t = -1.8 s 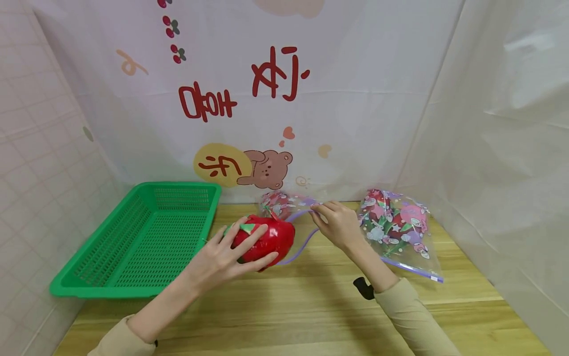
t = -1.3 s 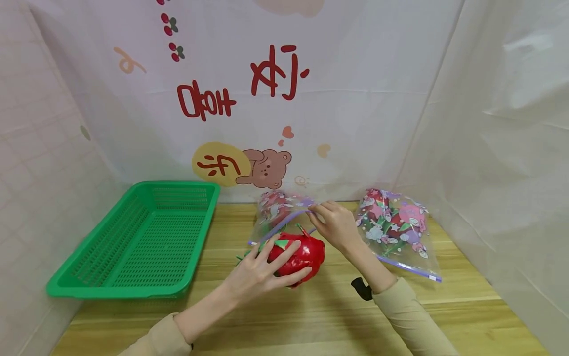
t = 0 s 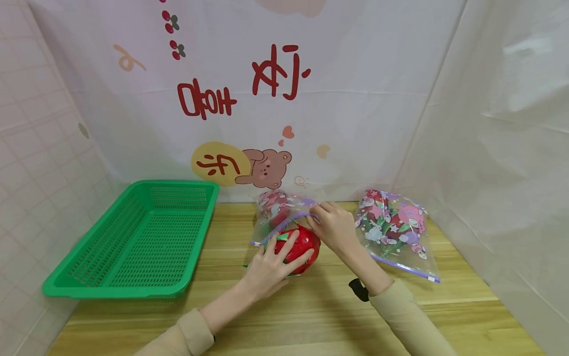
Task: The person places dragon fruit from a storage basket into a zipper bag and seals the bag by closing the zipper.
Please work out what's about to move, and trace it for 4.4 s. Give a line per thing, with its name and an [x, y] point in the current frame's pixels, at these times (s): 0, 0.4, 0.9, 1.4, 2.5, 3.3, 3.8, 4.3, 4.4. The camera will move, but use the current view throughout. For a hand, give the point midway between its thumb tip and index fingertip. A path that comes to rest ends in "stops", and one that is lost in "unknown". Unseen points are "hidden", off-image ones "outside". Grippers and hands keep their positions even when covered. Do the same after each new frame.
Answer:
red dragon fruit: [294, 249] [290, 241] [290, 238] [298, 241] [306, 240] [299, 237] [304, 237] [301, 235] [298, 233]
left hand: [302, 268] [299, 258] [299, 253] [306, 253] [312, 265] [307, 263] [307, 260] [306, 254] [305, 255]
right hand: [311, 215] [312, 216] [319, 223] [317, 220] [314, 220] [298, 222] [301, 220] [298, 219] [293, 221]

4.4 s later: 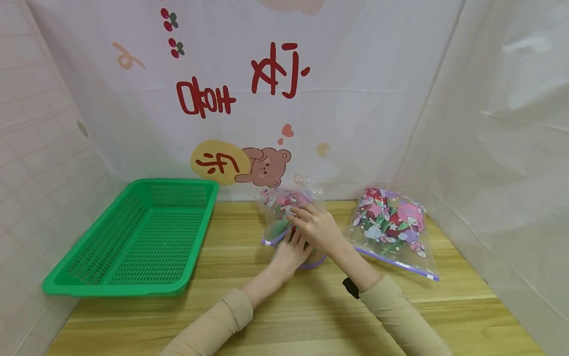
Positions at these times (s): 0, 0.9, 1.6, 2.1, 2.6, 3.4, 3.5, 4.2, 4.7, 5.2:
left hand: [304, 253] [301, 247] [303, 247] [298, 249] [298, 248] [303, 247] [302, 247] [302, 243] [300, 238] [303, 243]
right hand: [293, 220] [296, 223] [326, 230] [292, 226] [283, 221] [303, 220] [311, 219] [320, 221] [333, 229] [331, 225]

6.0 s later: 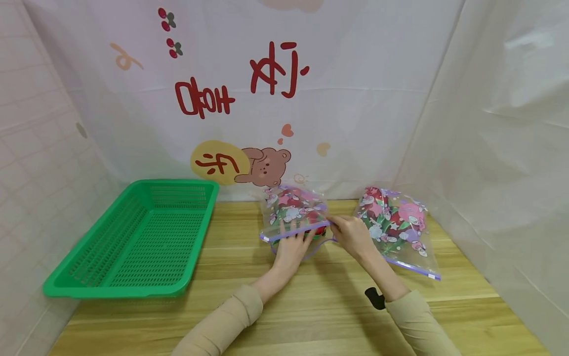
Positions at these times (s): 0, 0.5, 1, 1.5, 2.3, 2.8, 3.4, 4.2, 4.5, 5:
red dragon fruit: [305, 224] [306, 225] [306, 225] [304, 226] [304, 226] [305, 225] [306, 219] [308, 221] [313, 230] [320, 251]
clear floral zipper bag with purple zip: [294, 217] [296, 216] [294, 216] [297, 218] [297, 217] [298, 213] [297, 213] [298, 219] [304, 225] [312, 243]
left hand: [306, 239] [306, 239] [303, 244] [279, 237] [265, 234] [271, 214] [257, 193] [255, 202] [267, 213] [287, 232]
right hand: [331, 222] [333, 221] [327, 224] [329, 234] [329, 240] [333, 233] [347, 202] [351, 201] [354, 213] [352, 242]

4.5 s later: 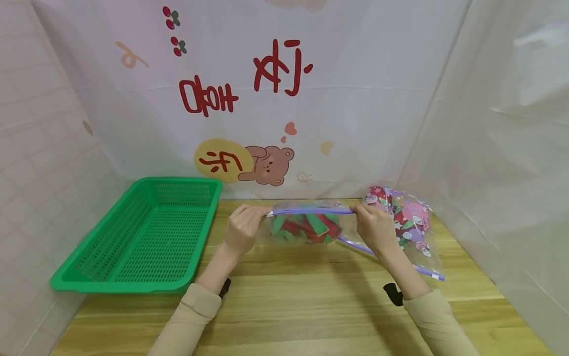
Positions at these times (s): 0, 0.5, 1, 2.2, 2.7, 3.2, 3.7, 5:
red dragon fruit: [316, 228] [322, 249] hidden [302, 249] [309, 251] [307, 248] [306, 246] [298, 252]
clear floral zipper bag with purple zip: [307, 223] [314, 241] [306, 235] [299, 237] [300, 239] [297, 237] [297, 236] [289, 241]
left hand: [270, 211] [289, 229] [286, 227] [269, 228] [261, 228] [251, 226] [247, 226] [272, 266]
right hand: [357, 212] [355, 241] [291, 235] [308, 237] [329, 242] [342, 238] [353, 236] [318, 261]

